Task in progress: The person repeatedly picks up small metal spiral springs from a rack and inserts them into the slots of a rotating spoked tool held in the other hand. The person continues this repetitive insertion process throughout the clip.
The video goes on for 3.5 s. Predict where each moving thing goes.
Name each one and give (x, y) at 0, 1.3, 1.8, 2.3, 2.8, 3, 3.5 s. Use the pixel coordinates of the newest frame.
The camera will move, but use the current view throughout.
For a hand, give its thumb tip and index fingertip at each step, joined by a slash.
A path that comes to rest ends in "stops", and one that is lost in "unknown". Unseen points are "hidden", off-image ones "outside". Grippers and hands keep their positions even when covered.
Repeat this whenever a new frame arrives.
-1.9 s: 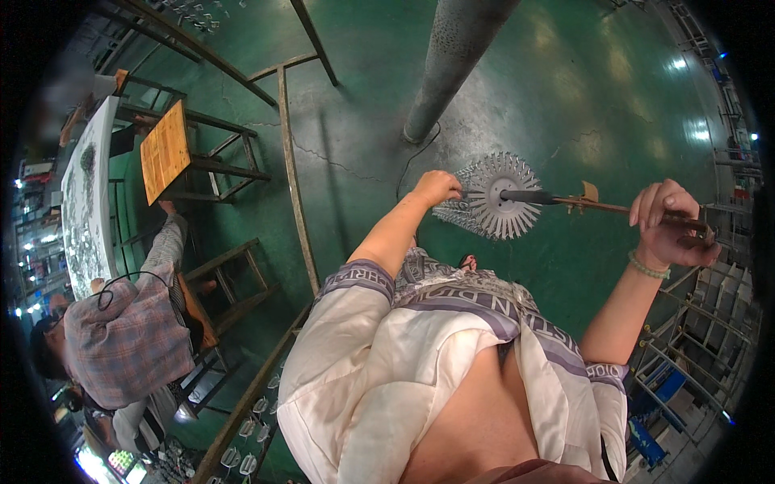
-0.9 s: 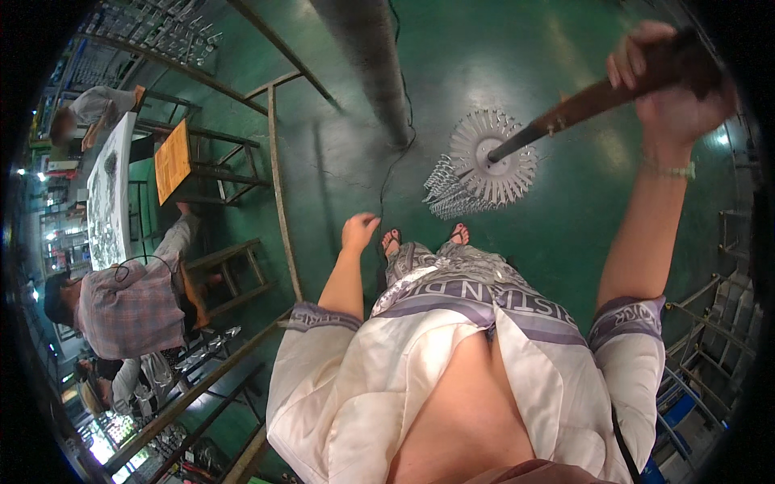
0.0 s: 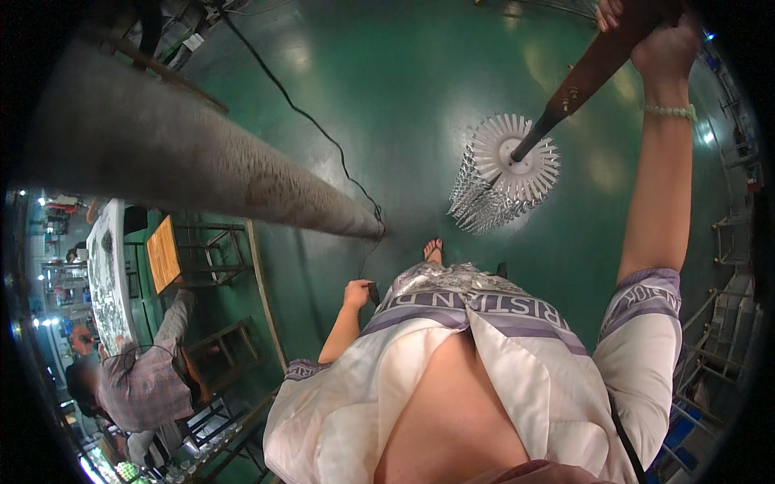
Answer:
spoked metal rack with long handle: (518, 155) (400, 7) outside outside (290, 12) stops
left hand: (374, 286)/(371, 283) (404, 244)/(401, 248) (363, 176)/(364, 183) (130, 88)/(124, 98) (71, 85)/(62, 98) (66, 92)/(59, 104) (61, 102)/(57, 110)

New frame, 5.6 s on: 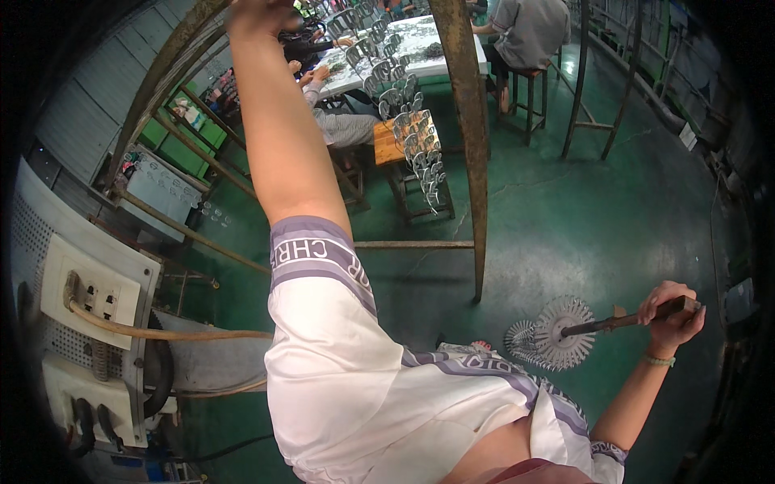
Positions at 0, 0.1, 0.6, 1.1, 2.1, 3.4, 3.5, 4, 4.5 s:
spoked metal rack with long handle: (572, 330) (570, 331) (566, 329) (567, 324) (566, 312) (561, 293) (561, 292) (558, 288) (558, 284)
wire string of metal buckles: (385, 97) (379, 95) (374, 156) (439, 219) (502, 286) (551, 300) (551, 300) (549, 306) (542, 302)
left hand: outside outside (305, 59)/(309, 55) (408, 165)/(410, 156) (503, 271)/(504, 268) (536, 298)/(536, 296) (537, 299)/(538, 296) (541, 307)/(542, 304) (541, 310)/(546, 306)
right hand: (705, 307)/(659, 304) (706, 308)/(659, 305) (707, 307)/(663, 302) (710, 302)/(667, 296) (710, 310)/(669, 304) (706, 323)/(658, 317) (703, 327)/(655, 321) (695, 338)/(646, 334) (696, 340)/(644, 335)

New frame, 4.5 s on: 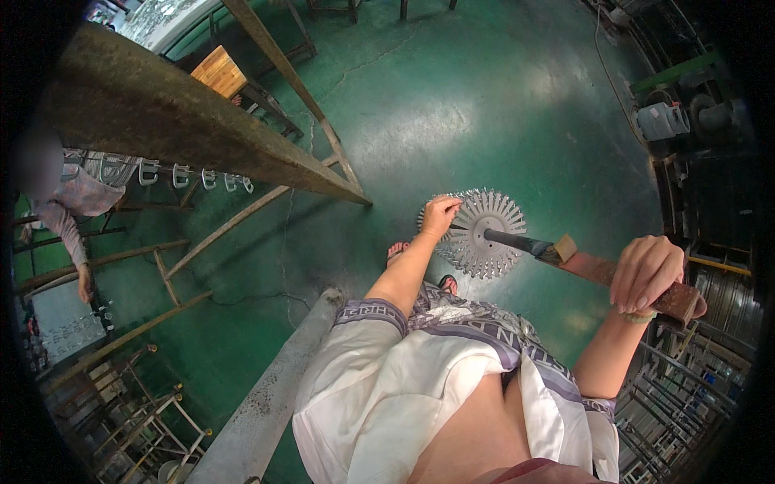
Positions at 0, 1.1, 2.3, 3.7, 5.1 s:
spoked metal rack with long handle: (495, 236) (507, 287) (511, 303) (507, 296) (500, 251)
wire string of metal buckles: hidden hidden (52, 120) (249, 259) (453, 201)
left hand: (456, 207)/(459, 201) (182, 326)/(191, 320) unknown
right hand: (705, 317)/(645, 308) (709, 297)/(650, 291) (702, 289)/(644, 281) (709, 297)/(647, 293) (704, 323)/(646, 312)

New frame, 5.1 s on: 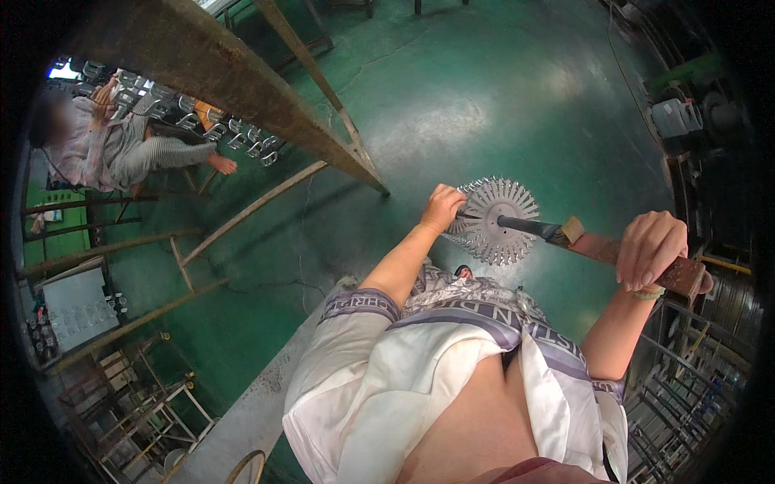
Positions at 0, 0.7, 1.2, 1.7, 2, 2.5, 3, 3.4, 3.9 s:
spoked metal rack with long handle: (509, 223) (512, 223) (519, 247) (517, 268) (517, 268) (516, 271) (520, 273) (518, 272) (516, 266)
wire string of metal buckles: hidden hidden hidden (98, 77) (106, 63) (93, 83) (98, 123) (171, 156) (349, 201)
right hand: (709, 296)/(651, 282) (709, 293)/(649, 284) (713, 286)/(647, 285) (706, 272)/(643, 268) (701, 269)/(641, 264) (703, 267)/(640, 261) (706, 269)/(640, 266) stops

